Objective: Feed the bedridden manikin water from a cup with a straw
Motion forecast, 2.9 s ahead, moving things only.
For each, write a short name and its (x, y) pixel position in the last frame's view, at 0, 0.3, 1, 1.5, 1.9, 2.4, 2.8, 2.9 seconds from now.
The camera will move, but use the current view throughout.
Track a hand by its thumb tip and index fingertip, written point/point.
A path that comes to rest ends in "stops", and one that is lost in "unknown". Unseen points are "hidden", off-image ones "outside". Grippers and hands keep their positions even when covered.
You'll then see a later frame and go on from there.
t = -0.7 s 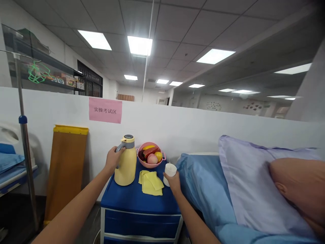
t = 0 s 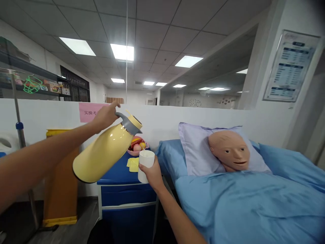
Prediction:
yellow thermos jug: (106, 150) (99, 147) (75, 155) (53, 163) (55, 164) (70, 162) (78, 162) (77, 162)
white cup with straw: (146, 166) (145, 164) (135, 179) (120, 204) (118, 209) (120, 213) stops
left hand: (118, 115)/(120, 108) (119, 100)/(137, 87) unknown
right hand: (140, 163)/(147, 155) (138, 165)/(147, 153) (124, 180)/(137, 160) (106, 205)/(121, 182) (104, 211)/(119, 186) (107, 212)/(122, 186) stops

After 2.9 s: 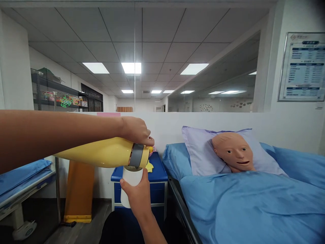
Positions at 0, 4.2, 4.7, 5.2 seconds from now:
yellow thermos jug: (102, 152) (131, 142) hidden hidden
white cup with straw: (132, 186) (202, 187) (255, 196) (258, 182)
yellow cloth: (150, 166) hidden hidden (212, 176)
right hand: (123, 179)/(133, 167) (196, 182)/(202, 180) (248, 184)/(254, 186) (251, 174)/(258, 174)

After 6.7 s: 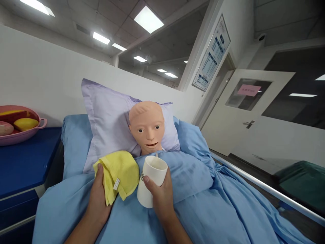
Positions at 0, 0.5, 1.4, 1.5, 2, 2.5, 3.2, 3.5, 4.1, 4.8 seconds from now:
left hand: (107, 164)/(117, 160) (123, 173)/(120, 166) (124, 174)/(122, 167) (124, 175)/(121, 167) (124, 176)/(122, 168) (121, 175)/(119, 168) stops
right hand: (144, 175)/(153, 165) (145, 174)/(150, 166) (143, 175)/(148, 164) (144, 174)/(149, 162) (145, 173)/(150, 162) (145, 174)/(150, 162) (148, 171)/(150, 159) (149, 172)/(149, 159) (149, 172)/(149, 158) (151, 170)/(149, 159)

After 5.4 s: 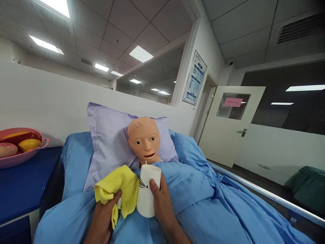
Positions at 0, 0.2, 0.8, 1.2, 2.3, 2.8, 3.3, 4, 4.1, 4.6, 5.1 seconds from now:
white cup with straw: (149, 190) (149, 190) (160, 190) (161, 189) (161, 190) (156, 189) (152, 192) (150, 191) stops
yellow cloth: (118, 189) (122, 185) (153, 155) (146, 166) (153, 161) (131, 172) (121, 175) (120, 178) stops
left hand: (123, 190)/(120, 183) (126, 188)/(124, 181) (156, 162)/(164, 156) (147, 174)/(155, 167) (155, 167)/(162, 161) (134, 168)/(133, 161) (123, 179)/(125, 173) (123, 181)/(123, 172) stops
right hand: (150, 177)/(149, 170) (151, 179)/(151, 171) (164, 178)/(166, 173) (165, 177)/(166, 173) (165, 177)/(166, 173) (156, 179)/(159, 174) (148, 183)/(153, 174) (148, 181)/(151, 174) (148, 181)/(152, 174) (148, 181)/(151, 175) (151, 177)/(152, 173)

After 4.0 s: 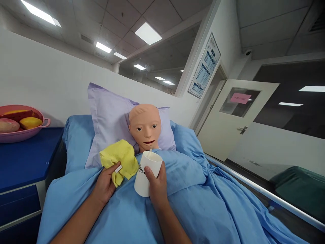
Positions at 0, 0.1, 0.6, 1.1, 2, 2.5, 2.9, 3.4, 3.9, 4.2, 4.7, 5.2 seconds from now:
white cup with straw: (148, 174) (149, 173) (148, 173) (149, 172) (148, 170) (148, 170) (148, 170) (148, 171) (151, 173) (157, 172) (161, 172) (160, 172)
yellow cloth: (119, 160) (120, 160) (121, 161) (120, 160) (120, 161) (120, 162) (120, 162) (120, 162) (121, 161) (127, 139) (151, 146) (153, 145)
left hand: (122, 163)/(123, 155) (122, 163)/(123, 155) (123, 163)/(125, 156) (122, 164)/(124, 157) (123, 164)/(124, 157) (123, 164)/(124, 157) (123, 164)/(123, 156) (123, 164)/(124, 156) (124, 162)/(124, 156) (134, 146)/(131, 140) (151, 155)/(159, 148) (155, 152)/(163, 147)
right hand: (146, 165)/(150, 159) (147, 164)/(151, 159) (147, 165)/(150, 160) (150, 162)/(151, 158) (152, 160)/(152, 157) (151, 161)/(151, 156) (150, 162)/(151, 157) (149, 162)/(150, 157) (153, 164)/(156, 159) (163, 164)/(165, 161) (167, 163)/(166, 161) (168, 163)/(166, 160)

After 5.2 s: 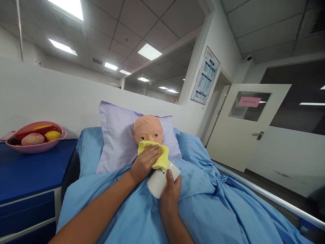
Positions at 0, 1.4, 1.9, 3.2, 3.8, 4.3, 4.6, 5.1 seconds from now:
white cup with straw: (164, 179) (155, 182) (151, 182) (152, 181) (153, 181) (151, 181) stops
yellow cloth: (155, 153) (128, 169) (127, 170) stops
left hand: (157, 160)/(164, 154) (130, 168)/(129, 164) (127, 169)/(128, 165) stops
right hand: (170, 170)/(169, 168) (156, 172)/(160, 169) (151, 173)/(156, 169) (152, 172)/(155, 169) (154, 171)/(158, 164) (153, 169)/(163, 160) (152, 169)/(161, 162) (151, 170)/(160, 162)

